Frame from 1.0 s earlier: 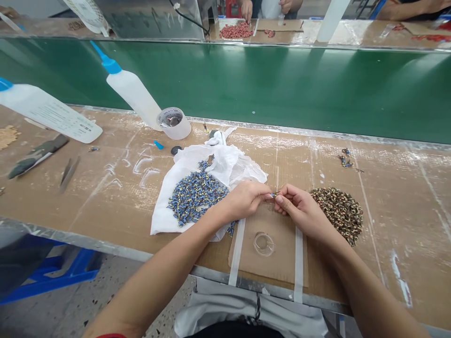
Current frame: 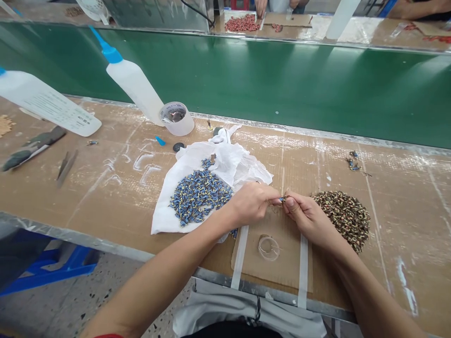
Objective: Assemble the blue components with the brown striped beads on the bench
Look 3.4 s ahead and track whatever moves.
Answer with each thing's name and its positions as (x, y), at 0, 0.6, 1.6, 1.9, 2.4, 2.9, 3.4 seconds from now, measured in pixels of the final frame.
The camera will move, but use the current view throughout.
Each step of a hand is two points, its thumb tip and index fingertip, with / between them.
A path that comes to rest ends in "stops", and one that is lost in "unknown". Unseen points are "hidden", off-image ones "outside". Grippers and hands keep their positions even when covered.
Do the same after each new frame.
small blue component with striped bead: (283, 199) (280, 204) (276, 197) (277, 197) (276, 201) (276, 200) (274, 196)
right hand: (285, 200)/(292, 216) (283, 203)/(291, 218) (281, 199)/(280, 201) (281, 199)/(280, 203) (278, 200)/(280, 209) (278, 201)/(281, 209) (278, 196)/(279, 203)

